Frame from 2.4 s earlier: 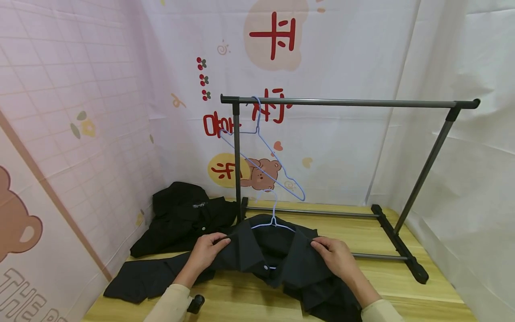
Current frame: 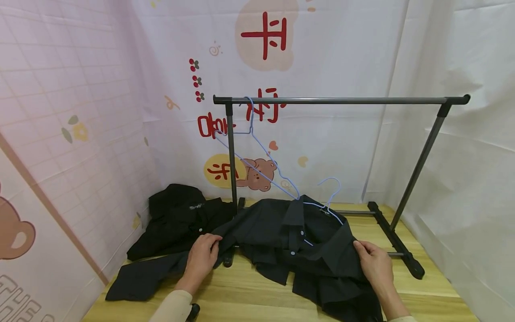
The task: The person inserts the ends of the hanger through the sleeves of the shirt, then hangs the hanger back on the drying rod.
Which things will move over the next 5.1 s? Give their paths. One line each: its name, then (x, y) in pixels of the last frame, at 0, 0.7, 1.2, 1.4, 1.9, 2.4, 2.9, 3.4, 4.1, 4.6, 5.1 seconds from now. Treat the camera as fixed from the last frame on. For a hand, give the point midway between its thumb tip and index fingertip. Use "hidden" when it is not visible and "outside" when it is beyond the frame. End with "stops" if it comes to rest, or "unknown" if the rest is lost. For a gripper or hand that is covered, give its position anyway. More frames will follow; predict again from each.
black button-up shirt: (291, 252) (292, 253) (293, 253) (292, 252) (293, 250) (294, 247) (299, 246) (305, 243) (306, 244) (306, 244) (310, 241)
blue wire hanger: (322, 216) (323, 219) (323, 219) (323, 218) (324, 212) (324, 206) (334, 204) (356, 201) (359, 202) (359, 202) (367, 199)
left hand: (220, 243) (242, 248) (245, 249) (245, 248) (250, 236) (257, 260) (240, 241) (189, 225) (207, 223) (253, 276) (220, 241)
right hand: (358, 244) (359, 248) (359, 247) (359, 246) (359, 240) (360, 233) (369, 231) (387, 233) (388, 235) (387, 235) (395, 236)

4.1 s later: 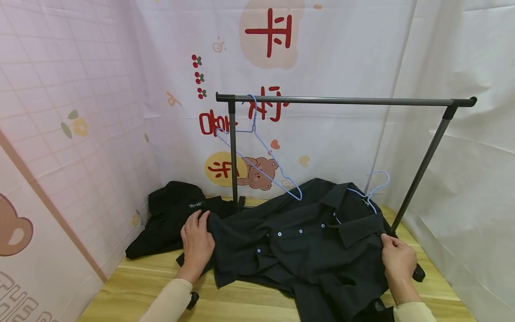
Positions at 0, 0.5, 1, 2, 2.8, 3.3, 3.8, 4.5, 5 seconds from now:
blue wire hanger: (361, 203) (361, 203) (369, 201) (368, 201) (367, 204) (371, 204) (376, 208) (380, 207) (385, 211)
left hand: (207, 222) (253, 276) (220, 241) (284, 280) (307, 315) (282, 295) (200, 274) (214, 250) (237, 255)
right hand: (390, 237) (389, 238) (397, 239) (394, 239) (393, 241) (397, 242) (402, 246) (399, 244) (403, 248)

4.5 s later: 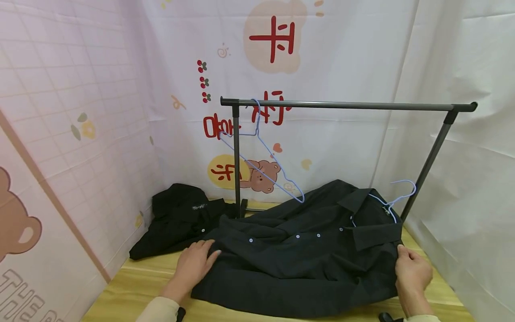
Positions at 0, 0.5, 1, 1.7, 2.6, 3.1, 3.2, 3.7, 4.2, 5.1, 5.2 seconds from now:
black button-up shirt: (312, 250) (316, 251) (316, 252) (316, 252) (318, 251) (319, 251) (320, 251) (323, 249) (328, 247) (380, 223) (386, 220)
blue wire hanger: (381, 210) (386, 214) (388, 216) (386, 215) (392, 211) (390, 210) (391, 209) (396, 202) (396, 195) (448, 141) (452, 133)
left hand: (216, 251) (239, 257) (232, 266) (237, 257) (233, 262) (228, 223) (228, 223) (211, 230) (232, 187) (240, 187) (240, 187)
right hand: (401, 247) (405, 252) (406, 255) (405, 255) (413, 249) (410, 249) (413, 248) (420, 240) (432, 235) (494, 178) (497, 170)

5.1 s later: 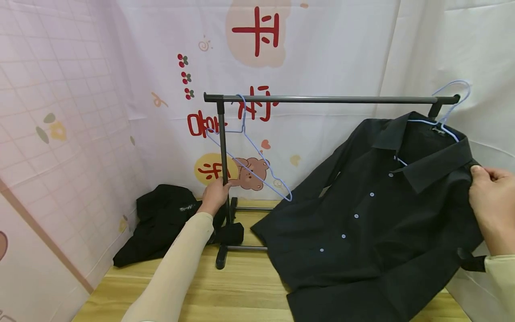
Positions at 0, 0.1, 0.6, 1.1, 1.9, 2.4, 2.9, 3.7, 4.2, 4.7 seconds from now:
black button-up shirt: (369, 216) (374, 213) (376, 223) stops
blue wire hanger: (432, 134) (436, 127) (414, 140) stops
black T-shirt: (167, 222) (167, 222) (167, 222) (167, 222) (167, 222) (167, 222) (167, 222) hidden hidden (184, 235)
left hand: (229, 187) (229, 187) (229, 186) (229, 186) (226, 216) (211, 226) (181, 221) unknown
right hand: (477, 170) (479, 162) (455, 167) (450, 173) (338, 211) (280, 235) (240, 238) (238, 244) stops

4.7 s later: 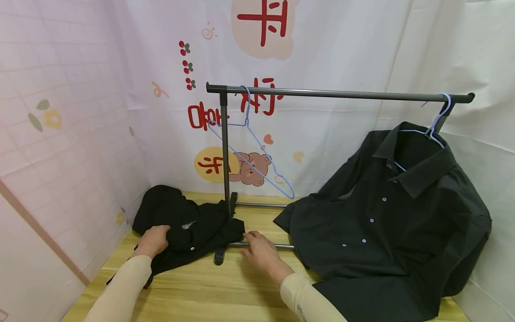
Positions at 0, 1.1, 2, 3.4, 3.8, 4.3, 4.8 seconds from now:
black T-shirt: (183, 233) (267, 250) (266, 260) (269, 264) (268, 266) stops
left hand: (165, 235) (261, 226) (246, 223) (247, 241) (246, 241) (246, 244) (246, 247)

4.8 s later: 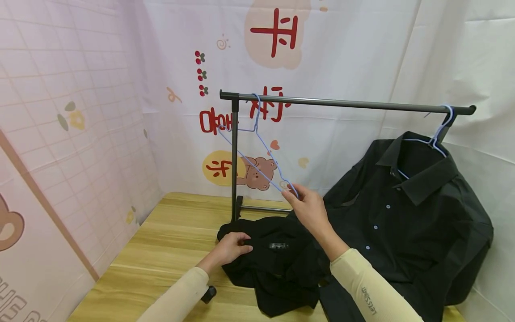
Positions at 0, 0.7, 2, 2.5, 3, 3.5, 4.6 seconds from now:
blue wire hanger: (258, 154) (257, 154) (303, 184) (295, 217) (299, 224) (312, 232) (318, 236)
right hand: (285, 188) (288, 182) (356, 218) (358, 235) (362, 241) (378, 249) (385, 253)

